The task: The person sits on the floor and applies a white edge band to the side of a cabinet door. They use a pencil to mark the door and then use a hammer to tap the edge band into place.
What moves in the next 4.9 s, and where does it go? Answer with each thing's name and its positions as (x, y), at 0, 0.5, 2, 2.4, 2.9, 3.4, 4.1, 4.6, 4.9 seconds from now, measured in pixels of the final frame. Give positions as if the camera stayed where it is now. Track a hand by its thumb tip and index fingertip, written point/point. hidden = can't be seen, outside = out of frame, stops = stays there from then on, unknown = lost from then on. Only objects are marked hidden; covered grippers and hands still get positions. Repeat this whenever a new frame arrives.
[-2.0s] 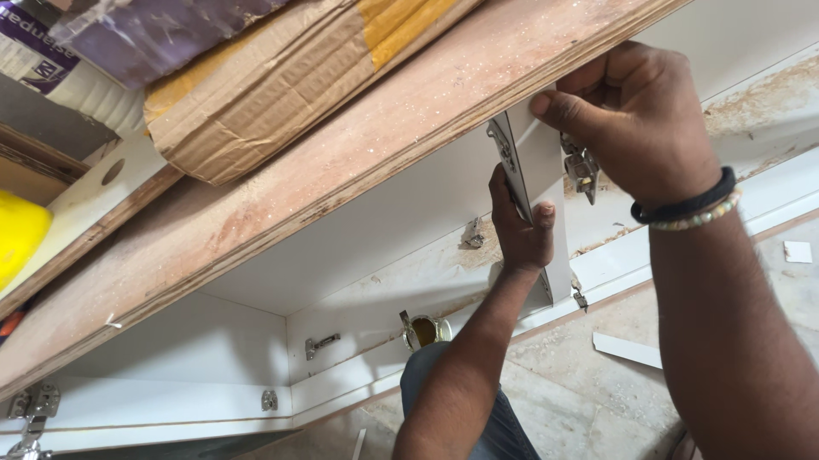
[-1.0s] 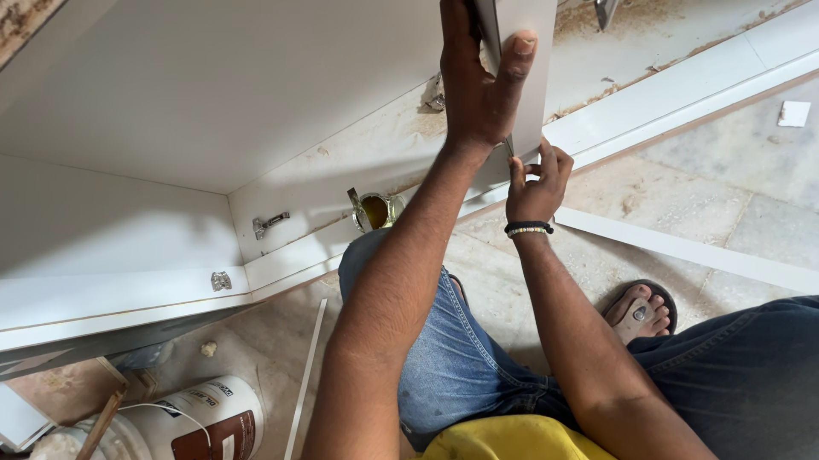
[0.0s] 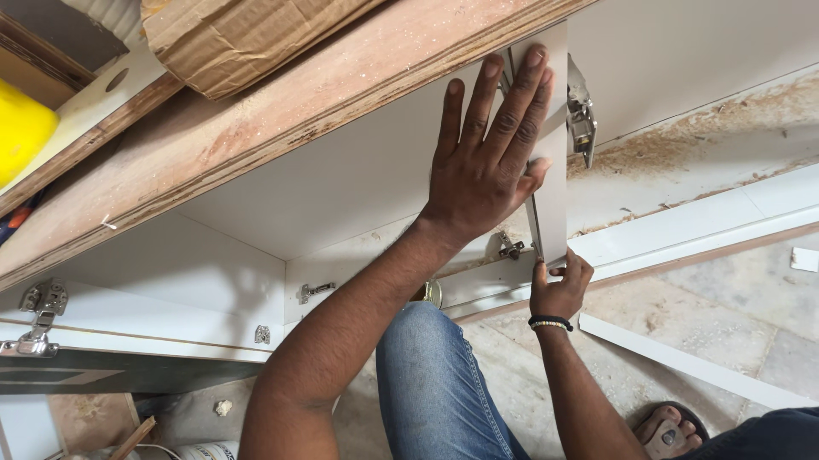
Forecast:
white edge band strip: (552, 147) (552, 172) (555, 166) (552, 159) (551, 157) (552, 135) (552, 120) (556, 162) (575, 183)
left hand: (539, 154)/(545, 88) (557, 118)/(535, 76) (546, 82)/(511, 63) (546, 80)/(510, 59) (545, 83)/(508, 62) (545, 83)/(512, 66) (542, 90)/(514, 71) (535, 110)/(517, 88) (546, 114)/(537, 104)
right hand: (539, 263)/(564, 248) (545, 280)/(568, 267) (541, 246)/(582, 227) (536, 232)/(573, 205) (675, 147)/(672, 141) (562, 35)/(579, 44) (561, 53)/(585, 50) (562, 56)/(579, 55) (567, 55)/(584, 58)

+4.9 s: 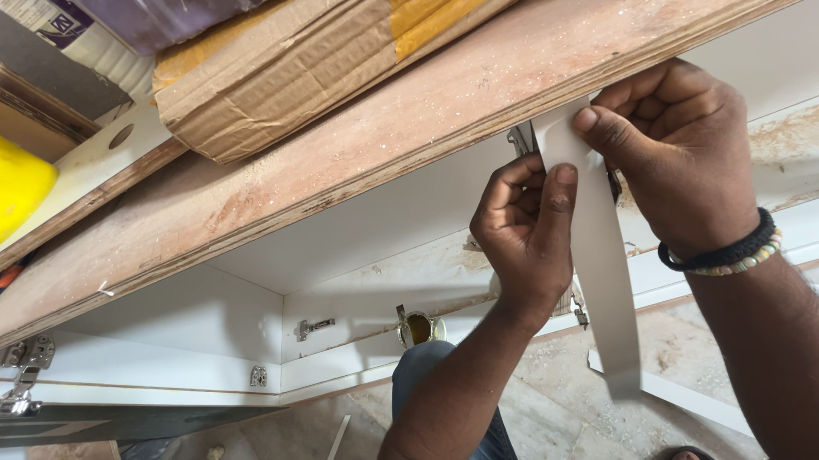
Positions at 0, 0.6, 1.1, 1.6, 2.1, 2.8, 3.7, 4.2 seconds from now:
white edge band strip: (596, 243) (593, 236) (591, 237) (596, 249) (590, 229) (597, 252) (584, 257) (571, 238)
left hand: (565, 174)/(554, 162) (564, 167)/(549, 162) (566, 162)/(529, 136) (561, 164)/(529, 136) (566, 160)/(532, 136) (593, 198)/(544, 159) (590, 197)/(543, 159) (580, 195)/(544, 188)

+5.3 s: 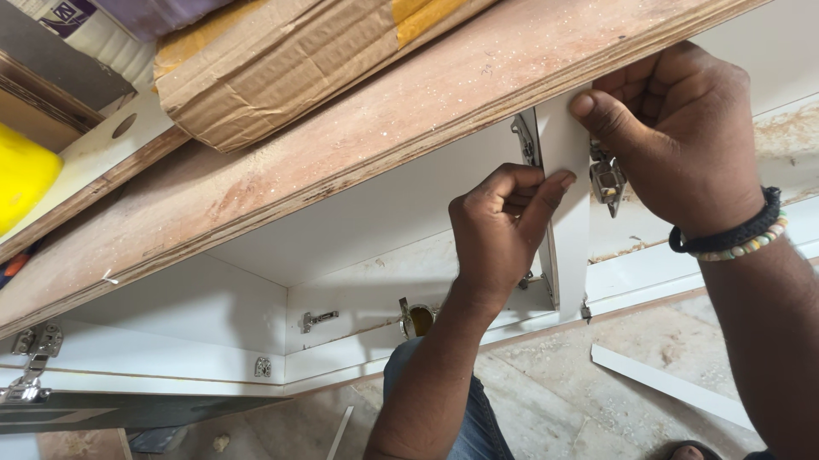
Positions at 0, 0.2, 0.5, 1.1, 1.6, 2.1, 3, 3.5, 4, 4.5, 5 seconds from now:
white edge band strip: (571, 211) (572, 210) (581, 209) (570, 205) (573, 206) (570, 205) (574, 213) (573, 233) (568, 237) (554, 233) (564, 235)
left hand: (567, 178)/(552, 185) (570, 174)/(547, 188) (575, 178)/(538, 175) (564, 173)/(531, 135) (565, 170)/(532, 128) (565, 168)/(532, 125) (572, 163)/(552, 125) (582, 197)/(558, 140) (569, 205)/(538, 142) (568, 214)/(535, 147) (574, 211)/(544, 150)

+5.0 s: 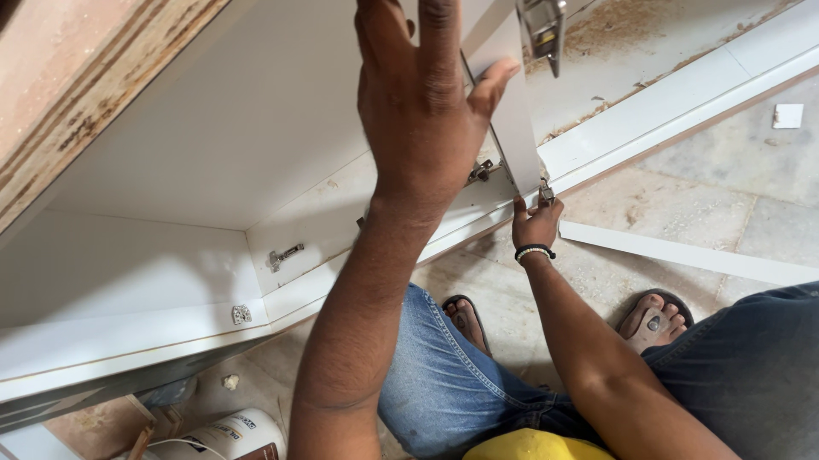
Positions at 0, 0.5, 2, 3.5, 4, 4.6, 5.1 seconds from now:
white edge band strip: (509, 109) (517, 114) (519, 125) (519, 131) (516, 144) (510, 129) (510, 101)
left hand: (509, 74)/outside (514, 57)/outside (525, 59)/(480, 18) unknown
right hand: (513, 192)/(542, 183) (522, 194)/(542, 190) (530, 204)/(526, 204) (532, 200)/(528, 201) (530, 202)/(526, 207) (564, 139)/(590, 106) (493, 133)/(532, 93)

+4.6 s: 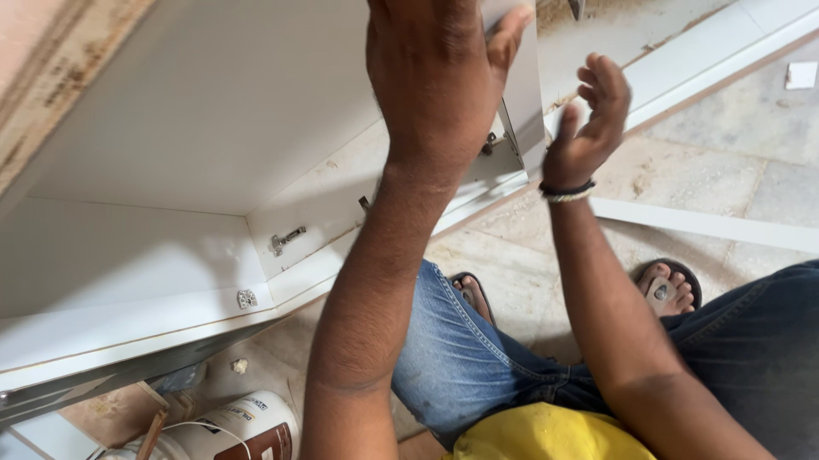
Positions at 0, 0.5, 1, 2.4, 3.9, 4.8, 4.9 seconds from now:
white edge band strip: (522, 83) (518, 57) (509, 30) (521, 70) (525, 75) stops
left hand: (526, 8)/outside (529, 5)/outside (525, 56)/outside (531, 97)/(495, 23) (531, 94)/(493, 27) (532, 95)/(495, 32) (534, 96)/(493, 34)
right hand: (573, 100)/(600, 64) (498, 97)/(540, 51) (497, 96)/(538, 55) (526, 143)/(535, 141) (512, 164)/(542, 140) (532, 158)/(551, 169) (530, 156)/(550, 166)

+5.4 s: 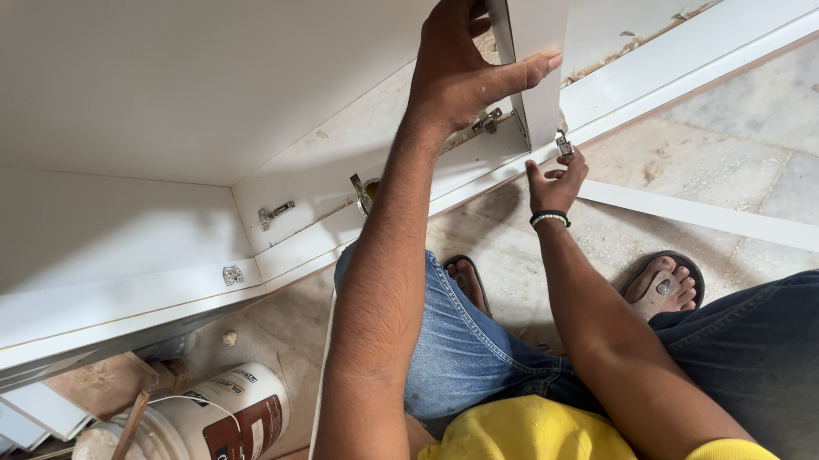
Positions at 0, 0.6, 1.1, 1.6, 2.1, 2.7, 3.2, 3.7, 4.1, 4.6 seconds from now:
white edge band strip: (540, 51) (512, 79) (432, 164) (430, 177) (384, 186) (400, 179) (404, 184) (390, 194) (370, 194) (407, 174)
left hand: (555, 77)/outside (523, 126)/(505, 114) (468, 104)/(417, 81) (479, 168)/(455, 148) (468, 184)/(450, 158) (459, 178)/(450, 150) (475, 185)/(462, 164) (450, 202)/(437, 182) (422, 193)/(432, 177) (463, 145)/(453, 130)
right hand: (526, 158)/(567, 142) (494, 200)/(511, 192) (476, 173)/(481, 174) (509, 127)/(510, 160) (479, 139)/(486, 175) (488, 179)/(474, 177) (484, 139)/(487, 172) (476, 167)/(474, 193) (470, 176)/(457, 215) (490, 167)/(496, 172)

